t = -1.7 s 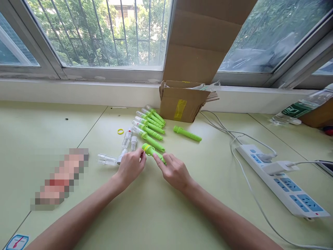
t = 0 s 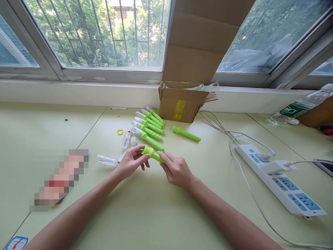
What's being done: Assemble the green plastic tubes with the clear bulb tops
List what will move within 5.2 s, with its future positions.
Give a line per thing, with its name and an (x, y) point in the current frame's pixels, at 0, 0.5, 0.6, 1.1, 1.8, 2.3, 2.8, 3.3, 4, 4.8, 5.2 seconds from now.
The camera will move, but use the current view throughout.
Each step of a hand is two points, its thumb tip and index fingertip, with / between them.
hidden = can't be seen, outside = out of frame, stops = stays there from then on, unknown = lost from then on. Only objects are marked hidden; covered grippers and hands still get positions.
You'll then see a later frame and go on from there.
green plastic tube: (154, 154) (155, 156) (155, 156) (157, 158) (164, 153) (167, 157) (177, 158) (176, 158) (175, 158) (170, 155) (168, 153)
yellow plastic ring: (150, 151) (150, 153) (150, 153) (153, 154) (161, 151) (166, 156) (177, 158) (176, 158) (175, 158) (169, 155) (165, 152)
white light insert with red button: (134, 142) (134, 142) (134, 142) (134, 142) (134, 142) (134, 142) (134, 142) (133, 141) (143, 146) (149, 150) (146, 152)
left hand: (151, 156)/(152, 150) (150, 154)/(152, 153) (151, 154)/(152, 154) (152, 159)/(151, 154) (147, 156)/(148, 157) (148, 156)/(143, 162) (148, 155)/(143, 158) (143, 153)/(143, 147) (141, 155)/(147, 150) (145, 155)/(148, 150) (142, 155)/(143, 150)
right hand: (162, 164)/(158, 153) (159, 165)/(154, 157) (160, 164)/(154, 158) (158, 166)/(157, 163) (170, 158)/(170, 159) (169, 157)/(171, 160) (166, 154)/(168, 152) (165, 154)/(168, 152) (165, 154)/(167, 152) (174, 156)/(169, 152) (173, 154)/(170, 154)

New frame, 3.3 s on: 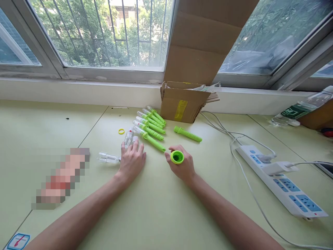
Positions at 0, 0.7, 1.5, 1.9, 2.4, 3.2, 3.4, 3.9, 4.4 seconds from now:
green plastic tube: (177, 158) (177, 158) (171, 155) (169, 153) (169, 155) (166, 156) (165, 156) stops
yellow plastic ring: (177, 158) (177, 158) (170, 155) (166, 152) (164, 154) (160, 156) (159, 156) (158, 154) (158, 153)
white light insert with red button: (135, 140) (145, 145) (151, 150) (149, 151) (150, 154) (149, 154) (149, 154) (146, 152) (146, 151)
left hand: (144, 153)/(144, 147) (142, 155)/(149, 150) (147, 154)/(150, 149) (143, 155)/(145, 150) (148, 157)/(147, 150) (150, 152)/(149, 148) stops
right hand: (167, 154)/(169, 152) (167, 154)/(169, 152) (176, 156)/(170, 152) (174, 154)/(171, 153) (172, 155)/(170, 154) (167, 158)/(166, 152) stops

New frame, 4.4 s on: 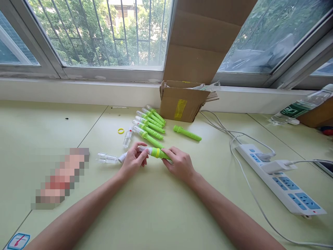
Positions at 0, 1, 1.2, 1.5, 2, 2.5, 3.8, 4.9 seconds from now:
green plastic tube: (162, 154) (162, 155) (161, 155) (166, 151) (171, 153) (170, 153) (167, 155) (162, 152)
yellow plastic ring: (157, 153) (157, 153) (157, 153) (162, 149) (169, 152) (168, 152) (162, 153) (156, 151)
white light insert with red button: (145, 150) (146, 151) (145, 150) (150, 145) (158, 146) (157, 147) (152, 151) (146, 149)
clear bulb top: (127, 139) (127, 139) (127, 139) (127, 139) (128, 136) (135, 140) (146, 150) (143, 149)
left hand: (149, 150)/(147, 147) (148, 150)/(146, 150) (148, 150)/(146, 149) (146, 150)/(146, 143) (139, 149)/(135, 143) (134, 148)/(137, 143) (143, 150)/(143, 144) (147, 149)/(144, 146)
right hand: (165, 158)/(162, 151) (164, 160)/(162, 153) (166, 160)/(162, 153) (168, 156)/(166, 150) (171, 156)/(172, 154) (171, 156)/(171, 154) (168, 156)/(166, 153) (164, 157)/(163, 151)

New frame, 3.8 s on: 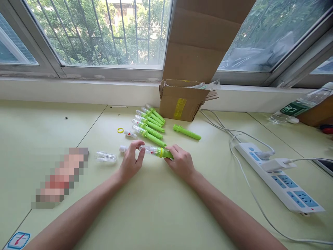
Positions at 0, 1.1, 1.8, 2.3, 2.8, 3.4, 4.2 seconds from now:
green plastic tube: (166, 153) (162, 151) (160, 152) (162, 153) (159, 156) (161, 162) (158, 158)
yellow plastic ring: (161, 152) (156, 150) (153, 151) (155, 152) (151, 155) (154, 160) (150, 156)
white light insert with red button: (151, 150) (145, 149) (143, 148) (145, 150) hidden hidden hidden
clear bulb top: (146, 149) (142, 148) (141, 147) (142, 149) (140, 153) (142, 158) (138, 153)
left hand: (143, 149)/(143, 143) (146, 148)/(144, 145) (144, 146)/(142, 144) (145, 149)/(144, 145) (143, 147)/(143, 154) (145, 152)/(144, 160) (141, 145)/(139, 156)
right hand: (167, 155)/(166, 152) (163, 156)/(163, 150) (163, 157)/(164, 152) (164, 158)/(164, 154) (162, 161)/(161, 155) (163, 161)/(162, 168) (160, 163)/(158, 156)

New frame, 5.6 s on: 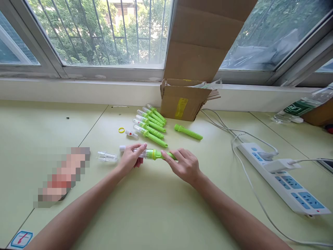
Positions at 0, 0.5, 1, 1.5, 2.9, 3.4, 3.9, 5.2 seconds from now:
green plastic tube: (162, 155) (159, 158) (162, 161) (163, 166) (162, 161) (164, 168) (163, 161) (161, 150)
yellow plastic ring: (154, 154) (152, 157) (154, 160) (156, 164) (154, 160) (156, 167) (154, 158) (153, 145)
clear bulb top: (142, 153) (141, 155) (142, 157) (144, 161) (143, 159) (146, 166) (144, 156) (145, 140)
white light insert with red button: (124, 149) (124, 149) (124, 149) (124, 149) (124, 149) (124, 149) (124, 149) (131, 139)
left hand: (147, 145)/(146, 153) (143, 146)/(140, 157) (144, 149)/(141, 158) (146, 155)/(145, 161) (143, 151)/(139, 163) (144, 162)/(141, 168) (143, 152)/(144, 152) (137, 147)/(137, 138)
right hand: (168, 158)/(162, 153) (162, 164)/(160, 156) (162, 165)/(156, 163) (164, 167)/(158, 169) (162, 165)/(159, 159) (165, 172)/(158, 172) (164, 167)/(156, 161) (167, 158)/(165, 153)

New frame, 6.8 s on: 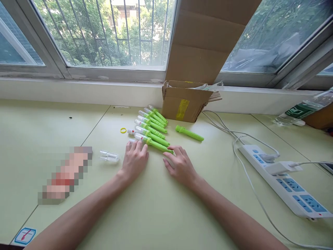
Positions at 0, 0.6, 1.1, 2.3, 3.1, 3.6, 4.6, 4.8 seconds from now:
green tube with clear top: (152, 135) (152, 135) (152, 135) (152, 135) (157, 138) (161, 141) stops
left hand: (147, 152)/(147, 148) (152, 157)/(149, 160) (151, 157)/(149, 160) (151, 158)/(150, 160) (155, 161)/(160, 150) (155, 161)/(159, 150) unknown
right hand: (166, 160)/(164, 156) (166, 160)/(169, 166) (165, 162)/(169, 167) (167, 158)/(167, 156) (172, 150)/(167, 146) (173, 148)/(172, 148) stops

